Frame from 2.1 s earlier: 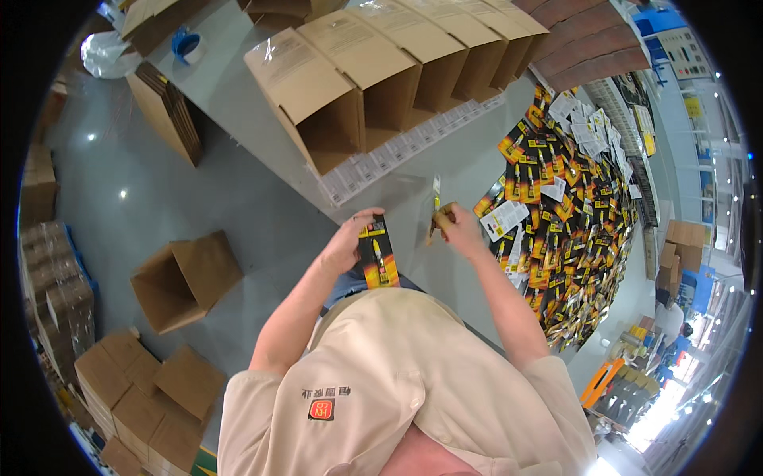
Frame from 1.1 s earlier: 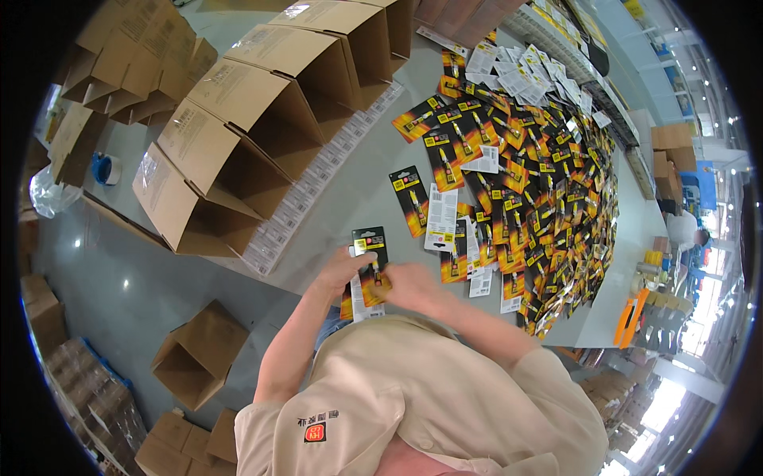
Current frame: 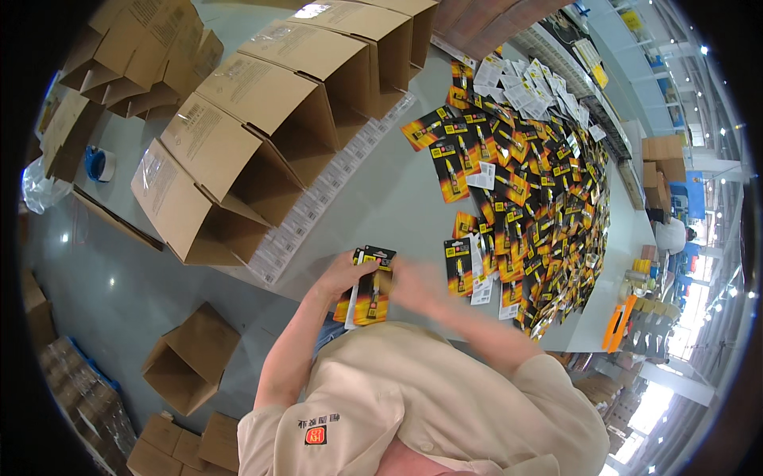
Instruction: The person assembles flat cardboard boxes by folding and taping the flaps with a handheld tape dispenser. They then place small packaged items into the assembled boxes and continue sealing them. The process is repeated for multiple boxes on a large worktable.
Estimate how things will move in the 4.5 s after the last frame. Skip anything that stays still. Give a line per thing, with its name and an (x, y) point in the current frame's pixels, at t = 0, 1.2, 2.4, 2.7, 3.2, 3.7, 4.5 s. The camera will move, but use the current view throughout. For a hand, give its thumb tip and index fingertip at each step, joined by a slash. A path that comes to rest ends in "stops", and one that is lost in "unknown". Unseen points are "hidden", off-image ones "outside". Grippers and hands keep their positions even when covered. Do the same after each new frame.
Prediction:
stack of glue blister cards: (367, 286) (369, 284) (371, 290) (377, 294) (378, 299) (377, 297) (384, 289)
glue blister card: (449, 171) (424, 190) hidden hidden hidden hidden hidden
glue blister card: (459, 267) (459, 267) (459, 267) (456, 270) (430, 270) (372, 297) hidden
left hand: (376, 263)/(379, 256) (370, 259)/(375, 245) (380, 266)/(384, 254) (380, 261)/(389, 253) (383, 264)/(390, 261) (384, 264)/(396, 254) (389, 300)/(376, 253)
right hand: (394, 261)/(409, 250) (429, 222)/(428, 207) (382, 307)/(394, 294) (448, 275)/(459, 277) (422, 286)/(430, 289) (486, 260)/(495, 258) (372, 315)/(389, 268)

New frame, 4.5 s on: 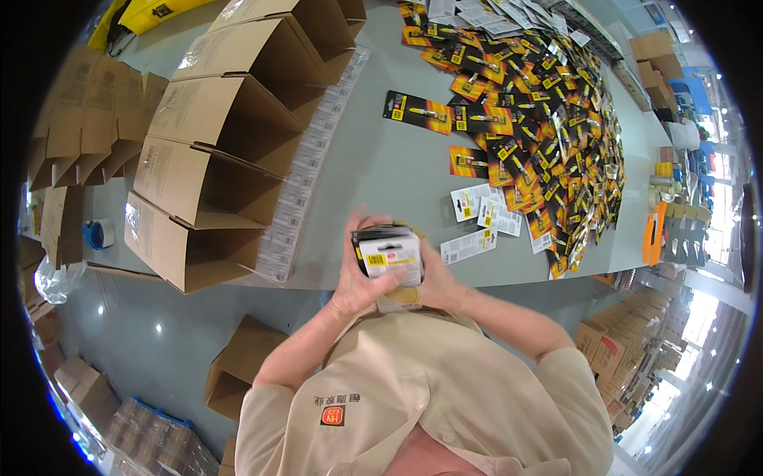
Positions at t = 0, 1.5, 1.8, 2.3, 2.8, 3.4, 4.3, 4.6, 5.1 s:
stack of glue blister cards: (389, 256) (249, 250) (203, 244) (211, 244) stops
stack of glue blister cards: hidden hidden hidden hidden (394, 239) (391, 253) (387, 262) (369, 257) (388, 245)
glue blister card: (417, 112) (417, 112) (417, 112) (417, 112) (417, 112) (417, 112) (417, 112) (397, 131) (394, 248)
glue blister card: (467, 246) (467, 246) (467, 246) (464, 246) (395, 239) hidden hidden hidden hidden
open cardboard box: (188, 246) (165, 231) (166, 239) (182, 245) stops
left hand: (400, 265)/(374, 220) (166, 233)/(162, 244) (162, 235)/(160, 245) (349, 288)/(350, 274) (399, 215)/(413, 216) (385, 228)/(389, 211) (380, 222)/(388, 212) (347, 218)/(363, 213) (386, 212)/(389, 200)
right hand: (388, 285)/(394, 230) (286, 248)/(290, 251) (222, 235)/(230, 241) (468, 266)/(478, 237) (451, 253)/(453, 231) (414, 180)/(430, 149) (398, 223)/(394, 184) (410, 162)/(408, 155) (494, 189)/(505, 178)

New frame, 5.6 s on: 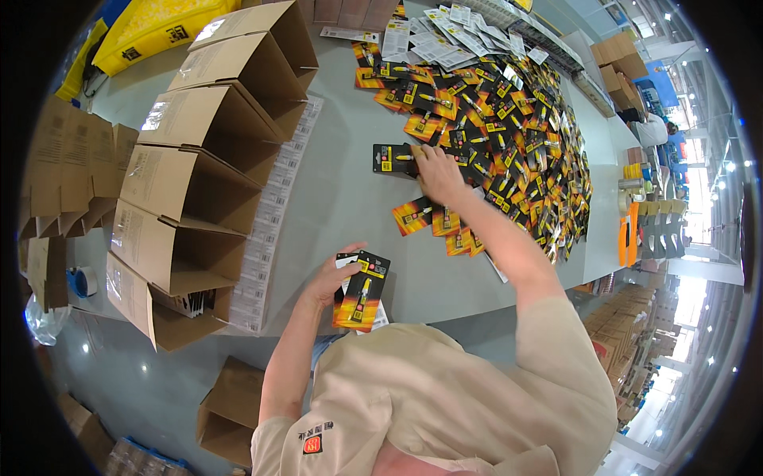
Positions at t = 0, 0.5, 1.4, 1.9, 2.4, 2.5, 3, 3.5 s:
stack of glue blister cards: (360, 292) (363, 286) (331, 315) (320, 328) (352, 324) (361, 318) (369, 311) (359, 318)
glue blister card: hidden hidden (367, 243) (312, 254) (350, 299) (358, 309) (368, 311) hidden
glue blister card: hidden hidden hidden hidden hidden hidden (416, 260) (364, 317)
glue blister card: hidden hidden hidden (460, 233) (460, 233) (460, 233) (438, 245) (409, 249)
left hand: (361, 266)/(365, 249) (362, 262)/(360, 244) (321, 279)/(331, 271) (310, 308)/(309, 282) (354, 283)/(363, 279) (367, 281)/(375, 275) (373, 274)/(378, 265) (358, 288)/(364, 271)
right hand: (422, 180)/(419, 170) (368, 288)/(374, 267) (371, 220)/(365, 216) (323, 258)/(321, 231) (375, 312)/(365, 304) (367, 333)/(350, 326) (420, 273)/(414, 271) (403, 268)/(414, 267)

